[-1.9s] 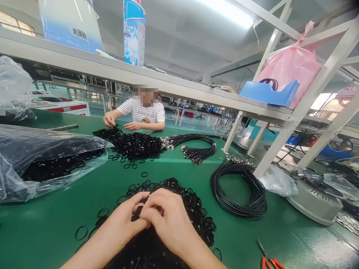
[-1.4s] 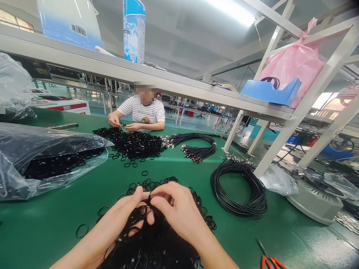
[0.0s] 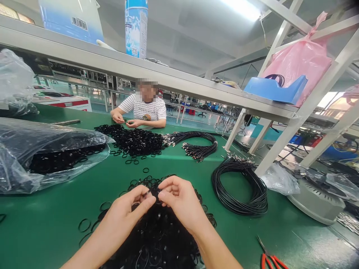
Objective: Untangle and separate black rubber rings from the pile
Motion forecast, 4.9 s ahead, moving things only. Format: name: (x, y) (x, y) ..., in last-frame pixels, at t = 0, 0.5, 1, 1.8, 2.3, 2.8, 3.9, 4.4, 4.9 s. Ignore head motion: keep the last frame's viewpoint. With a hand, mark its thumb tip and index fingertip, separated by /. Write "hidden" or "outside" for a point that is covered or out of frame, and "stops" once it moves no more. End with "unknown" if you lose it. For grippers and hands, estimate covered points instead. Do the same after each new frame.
bunch of black rubber rings: (136, 205) (135, 207) (134, 216) (124, 218) (136, 206) (140, 215) (129, 203) (131, 207) (132, 210)
left hand: (156, 198)/(149, 204) (157, 201)/(154, 195) (153, 192)/(147, 217) (143, 186)/(145, 191) (136, 192)/(145, 185) (143, 195)/(142, 198) (153, 193)/(152, 200) unknown
right hand: (161, 195)/(160, 189) (162, 191)/(163, 187) (167, 186)/(165, 185) (150, 202)/(149, 196) (149, 203)/(137, 203) (152, 202)/(137, 202) (156, 199)/(152, 204) unknown

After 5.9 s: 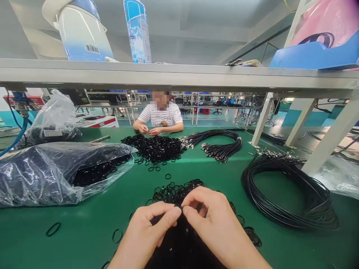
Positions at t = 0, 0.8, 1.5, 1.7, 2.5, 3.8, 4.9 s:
bunch of black rubber rings: (157, 220) (152, 216) (158, 214) (160, 228) (165, 228) (156, 223) (154, 225)
left hand: (183, 208)/(177, 228) (172, 197)/(170, 212) (181, 205)/(181, 214) (171, 195)/(179, 221) (180, 202)/(180, 216) (174, 204)/(169, 219) (171, 205)/(163, 222)
right hand: (189, 208)/(184, 216) (192, 198)/(192, 206) (201, 201)/(189, 205) (191, 199)/(179, 205) (192, 198)/(187, 205) (181, 206)/(178, 203) (180, 204)/(179, 201)

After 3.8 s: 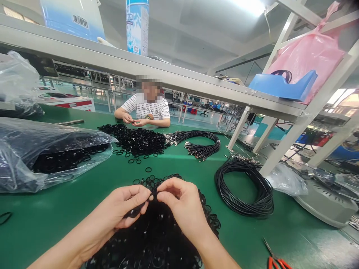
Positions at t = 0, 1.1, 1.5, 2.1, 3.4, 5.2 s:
bunch of black rubber rings: (134, 210) (132, 212) (120, 201) (130, 200) (139, 217) (137, 203)
left hand: (154, 194)/(147, 207) (151, 194)/(141, 209) (144, 185)/(140, 196) (141, 198)/(141, 200) (156, 188)/(154, 218) (148, 186)/(148, 203)
right hand: (160, 195)/(157, 193) (160, 193)/(159, 190) (175, 185)/(173, 184) (170, 194)/(163, 197) (148, 212)/(142, 213) unknown

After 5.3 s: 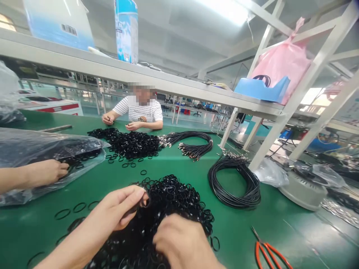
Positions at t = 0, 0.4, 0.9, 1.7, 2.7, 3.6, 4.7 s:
bunch of black rubber rings: (136, 205) (133, 205) (130, 203) (132, 212) (131, 210) (130, 204) hidden
left hand: (146, 191)/(145, 206) (150, 194)/(142, 207) (151, 196)/(144, 205) (154, 198)/(149, 208) (147, 208)/(143, 217) (146, 205)/(142, 213) (151, 193)/(151, 209)
right hand: (162, 226)/(153, 229) (148, 210)/(149, 206) (160, 197)/(158, 203) (161, 200)/(157, 200) (157, 204)/(151, 211) (171, 195)/(167, 201) (163, 194)/(156, 194)

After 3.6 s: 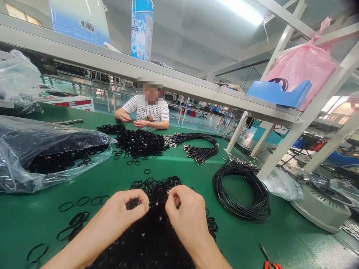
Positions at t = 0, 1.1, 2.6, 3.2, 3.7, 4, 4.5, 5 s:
left hand: (149, 206)/(144, 215) (155, 194)/(154, 211) (157, 199)/(152, 208) (153, 198)/(145, 208) (146, 205)/(142, 212) (144, 197)/(139, 210) (137, 197)/(137, 200) (148, 190)/(144, 199)
right hand: (175, 198)/(171, 204) (167, 197)/(160, 195) (158, 201)/(157, 201) (147, 206)/(151, 209) (143, 209)/(145, 215) (146, 209)/(148, 217) (165, 197)/(163, 191) (163, 191)/(160, 188)

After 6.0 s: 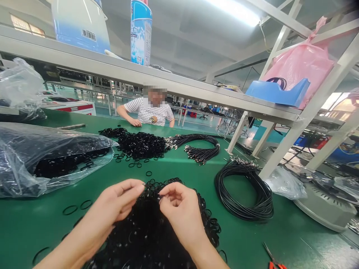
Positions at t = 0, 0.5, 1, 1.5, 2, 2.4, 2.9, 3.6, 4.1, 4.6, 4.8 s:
black rubber ring: hidden (155, 193) (143, 205) (142, 204) (141, 200) hidden hidden hidden hidden hidden hidden
black rubber ring: hidden hidden hidden hidden hidden hidden hidden (153, 198) (137, 187) (142, 190) (146, 195)
left hand: (147, 186)/(143, 196) (151, 196)/(149, 196) (154, 198)/(150, 210) (150, 200)/(146, 208) (147, 201)/(153, 199) (151, 210)/(159, 207) (153, 194)/(161, 194) (152, 188)/(144, 208) (140, 189)/(140, 189) (142, 190)/(146, 189) (147, 188)/(151, 192)
right hand: (160, 201)/(156, 198) (162, 196)/(156, 192) (162, 198)/(152, 200) (177, 189)/(172, 189) (185, 199)/(173, 211) (160, 209)/(150, 214) (146, 216)/(144, 222) (163, 197)/(161, 200) (173, 199)/(165, 201) (151, 211)/(150, 211) (159, 200)/(160, 200)

